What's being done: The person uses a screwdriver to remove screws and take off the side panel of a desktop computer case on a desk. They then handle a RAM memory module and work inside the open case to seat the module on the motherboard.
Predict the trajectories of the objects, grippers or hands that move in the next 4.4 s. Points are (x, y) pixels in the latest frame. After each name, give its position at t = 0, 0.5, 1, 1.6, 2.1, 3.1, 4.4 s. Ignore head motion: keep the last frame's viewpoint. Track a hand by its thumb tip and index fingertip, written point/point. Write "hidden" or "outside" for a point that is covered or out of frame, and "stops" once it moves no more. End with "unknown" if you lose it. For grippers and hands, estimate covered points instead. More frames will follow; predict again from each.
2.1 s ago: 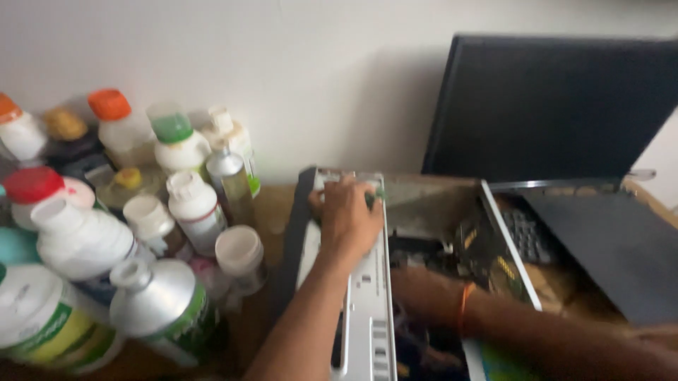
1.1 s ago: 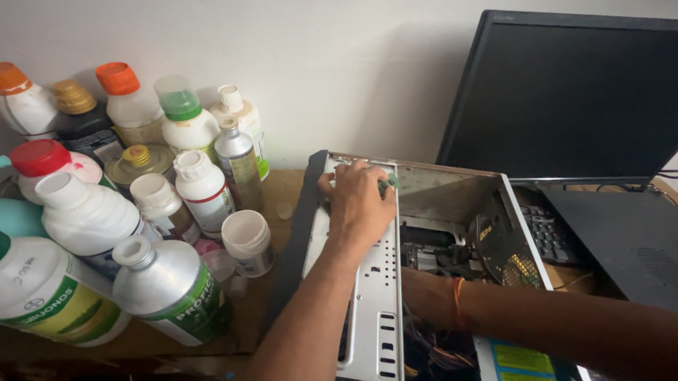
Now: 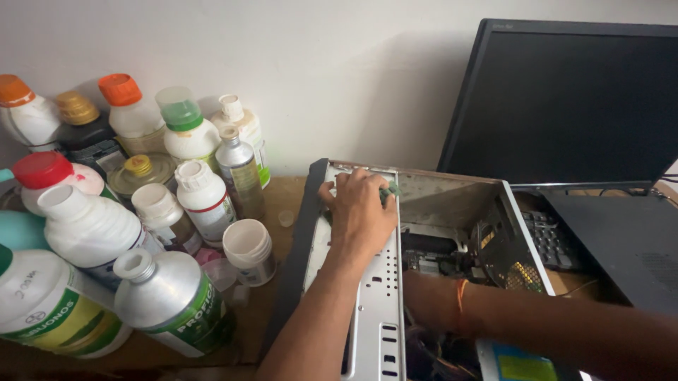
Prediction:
right hand: (413, 312)/(400, 301) (414, 328)/(399, 310) (408, 325)/(396, 318) (414, 333)/(401, 321) (411, 330)/(398, 320) (425, 321)/(412, 317) (432, 322)/(418, 315)

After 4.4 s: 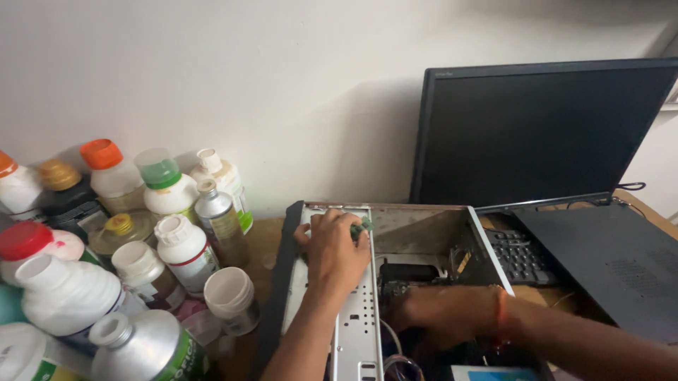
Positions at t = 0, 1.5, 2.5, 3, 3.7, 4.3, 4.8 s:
right hand: (414, 354)/(401, 348) (391, 281)/(389, 282) (413, 347)/(405, 339) (401, 357)/(388, 346) (400, 357)/(385, 345) (400, 352)/(383, 339) (402, 361)/(372, 340)

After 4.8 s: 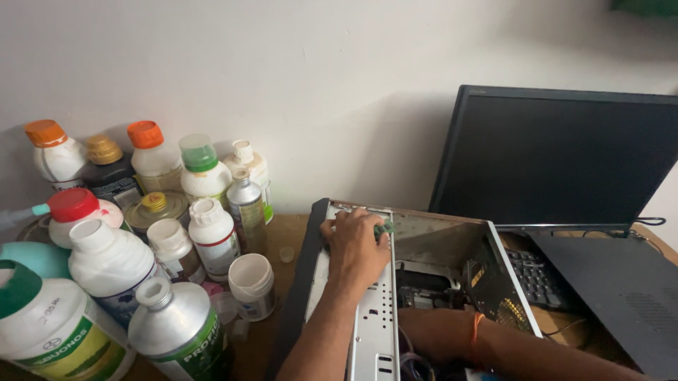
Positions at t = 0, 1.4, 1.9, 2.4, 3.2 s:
left hand: (385, 238)/(384, 227) (387, 238)/(384, 227) (393, 238)/(388, 227) (414, 303)/(423, 298) (425, 344)/(426, 335)
right hand: (411, 360)/(382, 338) (406, 363)/(389, 349) (423, 355)/(404, 351) (419, 309)/(405, 297) (405, 295)/(402, 291)

